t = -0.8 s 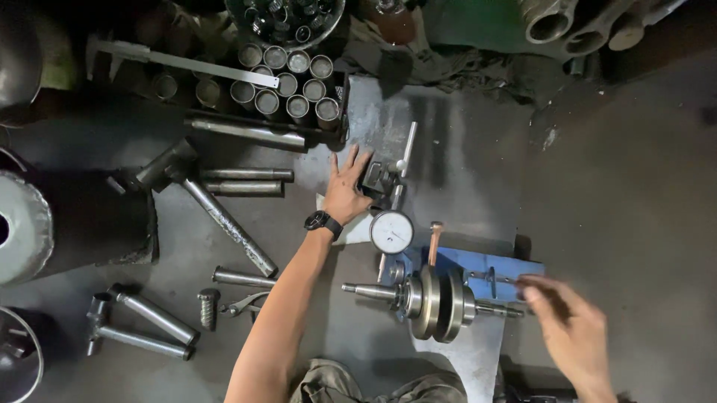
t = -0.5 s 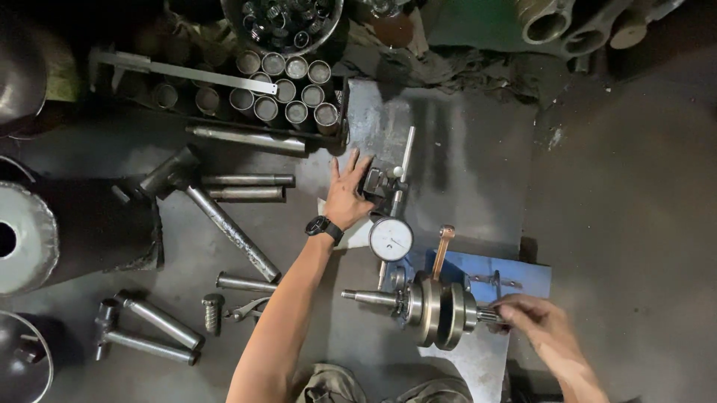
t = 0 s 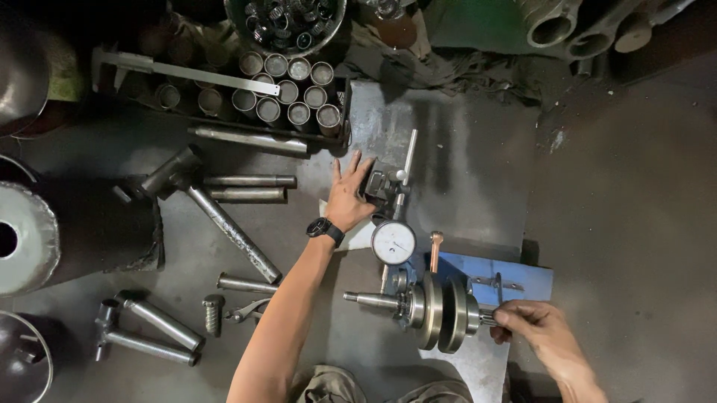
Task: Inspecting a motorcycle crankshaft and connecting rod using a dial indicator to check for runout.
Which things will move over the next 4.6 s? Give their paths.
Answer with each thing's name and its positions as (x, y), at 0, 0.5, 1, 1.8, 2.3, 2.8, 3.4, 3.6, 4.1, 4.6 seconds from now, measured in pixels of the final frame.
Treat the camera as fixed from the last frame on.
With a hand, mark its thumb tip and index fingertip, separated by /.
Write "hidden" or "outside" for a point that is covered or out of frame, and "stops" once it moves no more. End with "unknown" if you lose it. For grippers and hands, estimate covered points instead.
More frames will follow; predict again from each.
right hand: (499, 315)/(496, 318) (495, 332)/(495, 313) (509, 312)/(501, 309) (513, 308)/(502, 293) (501, 318)/(494, 318) (495, 329)/(493, 301) (503, 319)/(497, 311) (495, 328)/(489, 316) (504, 317)/(493, 301) (493, 328)/(491, 317)

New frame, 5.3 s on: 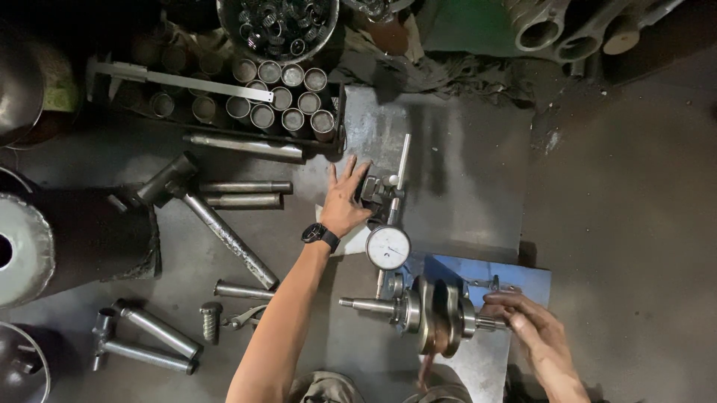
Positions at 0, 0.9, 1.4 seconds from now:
left hand: (369, 211)/(368, 162) (354, 283)/(348, 264) (373, 331)/(368, 314)
right hand: (512, 315)/(493, 303) (505, 325)/(503, 291) (504, 316)/(496, 299)

